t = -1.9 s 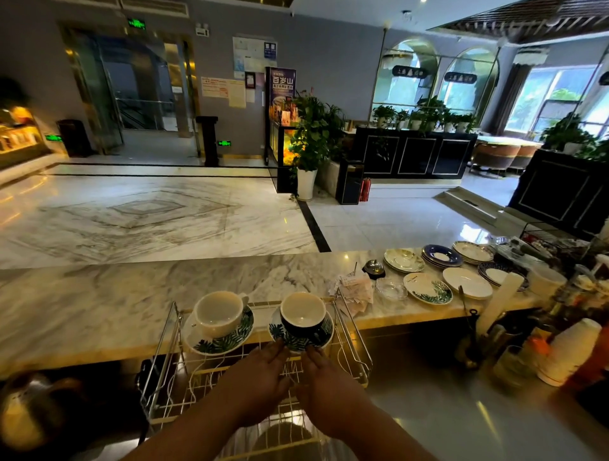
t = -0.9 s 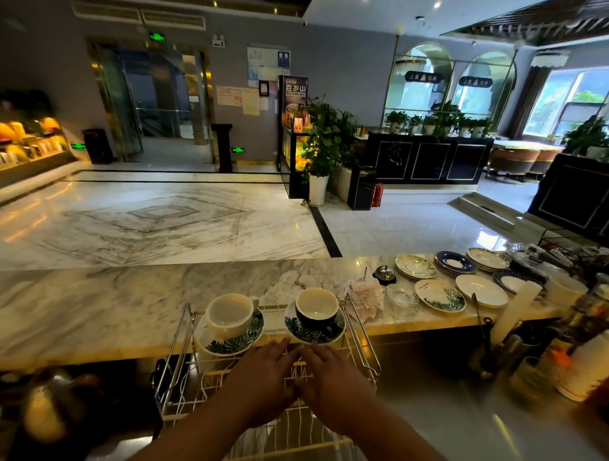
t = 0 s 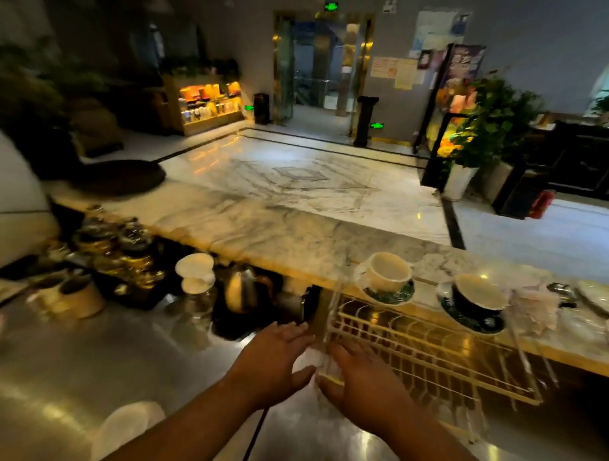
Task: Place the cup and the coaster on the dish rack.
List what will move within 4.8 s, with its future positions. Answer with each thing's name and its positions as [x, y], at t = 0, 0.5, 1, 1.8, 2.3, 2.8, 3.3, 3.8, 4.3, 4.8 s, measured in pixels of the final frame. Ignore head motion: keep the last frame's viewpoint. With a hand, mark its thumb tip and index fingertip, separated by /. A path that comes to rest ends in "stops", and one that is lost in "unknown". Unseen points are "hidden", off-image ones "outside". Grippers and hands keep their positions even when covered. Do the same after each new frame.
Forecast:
plain white cup: [128, 430] [128, 430] [128, 430] [119, 440] [125, 421] [179, 359] [253, 319] [345, 319] [414, 336] [430, 336]
plain white saucer: [105, 447] [105, 447] [105, 447] [111, 449] [116, 433] [166, 375] [245, 339] [341, 341] [413, 357] [430, 353]
left hand: [315, 367]/[316, 331] [166, 388]/[164, 359] [86, 433]/[84, 407] [80, 457]/[87, 445] [88, 440]/[97, 421] [137, 371]/[149, 354] [216, 325]/[226, 319] [300, 321]/[311, 317] [373, 334]/[383, 329] [395, 333]/[403, 324]
right hand: [316, 375]/[323, 340] [205, 398]/[217, 370] [144, 418]/[154, 391] [142, 429]/[144, 422] [148, 419]/[149, 407] [209, 361]/[204, 351] [291, 331]/[280, 324] [382, 340]/[371, 331] [454, 359]/[444, 351] [466, 356]/[456, 344]

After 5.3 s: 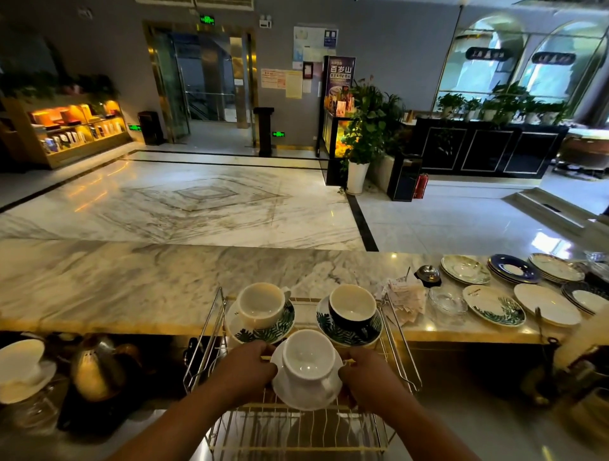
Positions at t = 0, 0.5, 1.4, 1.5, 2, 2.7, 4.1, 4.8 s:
left hand: [276, 369]/[279, 352] [270, 370]/[277, 353] [273, 428]/[275, 419] [270, 416]/[275, 416] [272, 421]/[282, 372] [277, 382]/[281, 369] [283, 345]/[286, 334] [279, 320]/[278, 314]
right hand: [346, 371]/[335, 358] [342, 369]/[333, 355] [335, 428]/[332, 375] [334, 433]/[333, 375] [333, 426]/[333, 373] [338, 371]/[333, 356] [320, 368]/[325, 340] [331, 357]/[339, 333]

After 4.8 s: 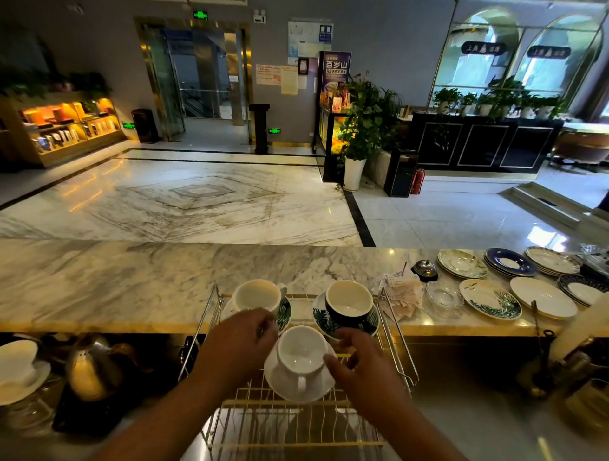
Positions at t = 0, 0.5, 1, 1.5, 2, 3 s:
left hand: [275, 318]/[274, 312] [290, 295]/[251, 280] [286, 305]/[255, 291] [288, 304]/[259, 281] [279, 312]/[263, 280] [271, 317]/[272, 275]
right hand: [327, 354]/[336, 329] [337, 308]/[343, 267] [336, 318]/[337, 274] [336, 319]/[338, 276] [331, 315]/[342, 277] [326, 308]/[348, 284]

